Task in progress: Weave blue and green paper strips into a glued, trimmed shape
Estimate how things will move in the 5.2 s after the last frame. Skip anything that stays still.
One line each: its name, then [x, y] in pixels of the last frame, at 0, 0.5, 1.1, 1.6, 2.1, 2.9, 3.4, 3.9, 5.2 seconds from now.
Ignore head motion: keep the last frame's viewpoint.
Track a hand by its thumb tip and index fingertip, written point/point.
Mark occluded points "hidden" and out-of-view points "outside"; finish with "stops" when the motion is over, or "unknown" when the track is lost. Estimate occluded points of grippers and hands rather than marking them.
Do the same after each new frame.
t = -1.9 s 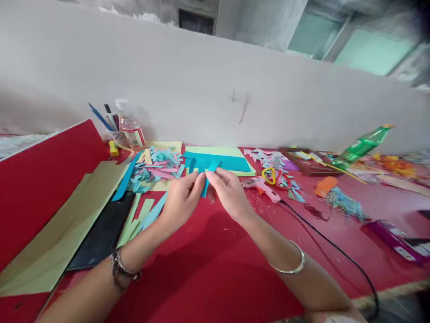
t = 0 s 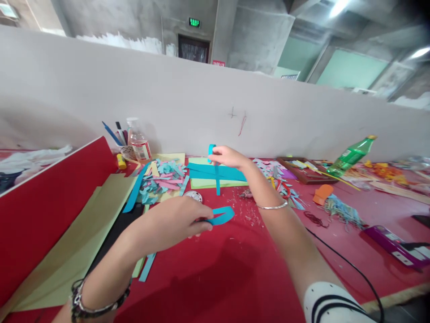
folded teal paper strip: [222, 215] [220, 227] [213, 210] [212, 197] [218, 250] [212, 249] [209, 245] [210, 245] [215, 239]
long teal paper strip: [216, 166] [198, 136] [214, 167] stops
left hand: [207, 223]/[202, 235] [205, 224]/[201, 237] [205, 204]/[197, 218] [202, 193]/[194, 203] [203, 258]/[202, 267] [204, 254]/[203, 261] [205, 250]/[206, 241] [205, 246]/[202, 254] [200, 241]/[198, 248]
right hand: [209, 159]/[215, 161] [214, 144]/[211, 151] [230, 158]/[229, 157] [224, 206]/[220, 207] [227, 239]/[241, 248] [213, 254]/[211, 255] [213, 246]/[213, 250] [210, 245]/[211, 250] [216, 240]/[216, 243]

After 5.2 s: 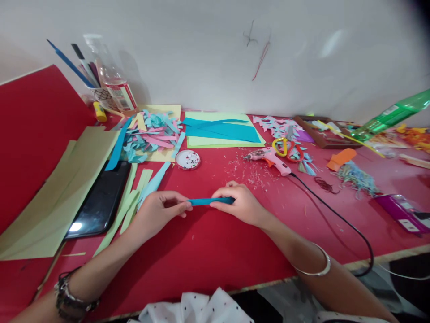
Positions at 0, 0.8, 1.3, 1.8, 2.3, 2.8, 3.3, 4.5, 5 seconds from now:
folded teal paper strip: [209, 201] [202, 181] [201, 180] [202, 193] [200, 195] [197, 196] [189, 196] stops
folded light blue paper strip: [154, 182] [154, 182] [154, 182] [154, 182] [158, 181] [136, 161] [168, 183] [219, 184] [208, 177]
left hand: [192, 203]/[190, 209] [176, 187]/[173, 193] [170, 184]/[167, 189] [152, 176]/[148, 170] [156, 186]/[151, 186] [142, 166]/[135, 182] [168, 184]/[162, 207] [159, 188]/[157, 177] [151, 183]/[150, 175]
right hand: [210, 203]/[211, 205] [230, 177]/[232, 184] [232, 177]/[238, 190] [228, 184]/[237, 194] [228, 186]/[230, 195] [225, 189]/[223, 193] [223, 185]/[221, 171] [225, 188]/[222, 192] [218, 194]/[215, 197]

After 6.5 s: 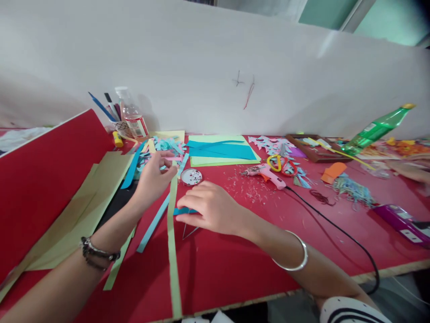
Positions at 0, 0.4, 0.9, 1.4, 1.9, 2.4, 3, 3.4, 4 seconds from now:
folded light blue paper strip: [189, 231] [189, 231] [189, 231] [201, 217] [190, 199] [186, 194] [185, 194] [183, 194] [175, 196]
light green paper strip: [172, 235] [179, 207] [201, 185] [230, 164] [222, 173] [213, 182] [215, 181] [211, 190] [184, 202]
left hand: [178, 166]/[175, 157] [184, 154]/[181, 147] [177, 159]/[172, 149] [193, 242]/[200, 218] [181, 210]/[182, 212] [176, 206]/[178, 206] [174, 203]/[176, 203] stops
right hand: [174, 220]/[179, 212] [178, 210]/[186, 193] [209, 182]/[211, 182] [258, 172]/[249, 162] [217, 167]/[212, 171] [209, 177]/[202, 182] [212, 175]/[207, 181] [201, 183]/[196, 188] [188, 193]/[178, 193]

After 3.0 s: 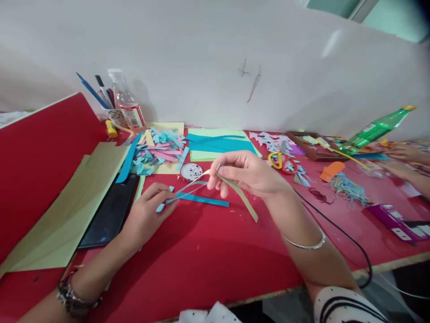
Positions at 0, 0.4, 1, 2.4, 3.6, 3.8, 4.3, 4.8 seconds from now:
folded light blue paper strip: [187, 191] [184, 190] [177, 194] [213, 179] [198, 167] [195, 165] [197, 168] [199, 175]
light green paper strip: [225, 179] [219, 188] [188, 201] [194, 206] [159, 194] [155, 195] [181, 210] [175, 215]
left hand: [174, 199]/[176, 200] [175, 201]/[175, 203] [176, 200]/[177, 201] [202, 198]/[203, 203] [172, 158]/[171, 173] [167, 157]/[168, 171] [199, 175]/[196, 182] [190, 171]/[190, 188]
right hand: [219, 172]/[214, 178] [206, 180]/[200, 186] [192, 191]/[181, 190] [214, 177]/[218, 188] [209, 180]/[198, 171] [220, 177]/[211, 165] [196, 175]/[191, 173] [202, 177]/[205, 190]

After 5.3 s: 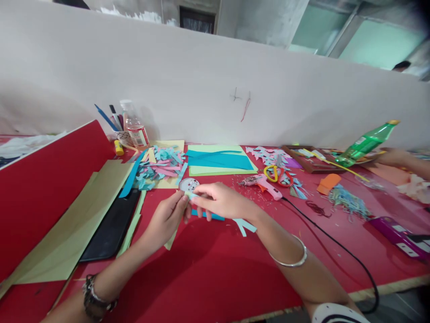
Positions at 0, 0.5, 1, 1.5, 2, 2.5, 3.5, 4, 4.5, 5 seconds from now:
folded light blue paper strip: [193, 197] [187, 207] [216, 246] [213, 245] [215, 250] [217, 248] [209, 202] [211, 184] stops
light green paper strip: [171, 239] [179, 248] [170, 284] [172, 289] [171, 293] [171, 290] [169, 234] [164, 223] [167, 214] [170, 206]
light green paper strip: [135, 221] [135, 221] [135, 221] [131, 229] [135, 227] [145, 231] [242, 140] [254, 157] [242, 160] [224, 163]
light green paper strip: [134, 231] [134, 231] [134, 231] [134, 231] [131, 248] [153, 235] [158, 222] stops
left hand: [189, 197]/[188, 214] [184, 208]/[182, 221] [200, 243]/[190, 251] [200, 242]/[190, 250] [201, 247]/[191, 253] [201, 245]/[190, 250] [183, 200]/[172, 210] [189, 183]/[177, 186] unknown
right hand: [193, 201]/[194, 207] [187, 210]/[197, 220] [162, 212]/[148, 219] [148, 226]/[138, 223] [143, 233]/[133, 224] [159, 214]/[158, 214] [249, 145]/[248, 143] [282, 127]/[274, 128] [270, 130]/[260, 133] [248, 138]/[237, 142]

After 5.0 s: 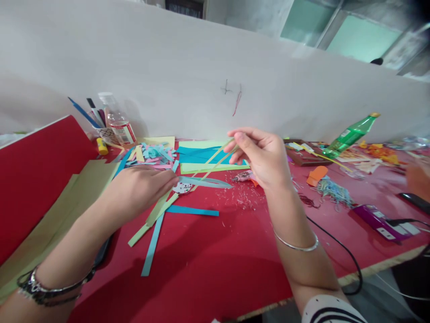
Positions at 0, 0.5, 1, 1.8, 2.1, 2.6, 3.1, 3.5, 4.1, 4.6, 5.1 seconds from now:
folded light blue paper strip: [205, 182] [203, 181] [198, 183] [190, 179] [189, 178] [186, 176] [197, 182] [199, 183] [191, 185] [185, 183] [184, 181]
light green paper strip: [157, 209] [163, 208] [167, 209] [166, 206] [165, 207] [164, 207] [164, 208] [165, 208] [164, 213] stops
light green paper strip: [214, 161] [196, 180] [179, 194] [183, 190] [177, 195] [175, 197] [181, 197] [179, 200] [177, 204] [182, 205] [176, 206]
left hand: [177, 183]/[162, 187] [179, 182]/[168, 186] [181, 184]/[170, 189] [176, 179]/[163, 189] [175, 177]/[162, 188] [175, 177]/[162, 188] [175, 179]/[162, 190] [177, 180]/[163, 192] [180, 185]/[166, 195] [180, 186]/[167, 195] [176, 182]/[163, 194]
right hand: [239, 133]/[228, 137] [207, 158]/[194, 160] [194, 172]/[179, 172] [194, 172]/[176, 159] [190, 176]/[175, 165] [186, 182]/[180, 168] [189, 185]/[195, 188] [190, 188]/[195, 191] [188, 191]/[194, 194] [187, 188]/[187, 195] [187, 186]/[188, 189]

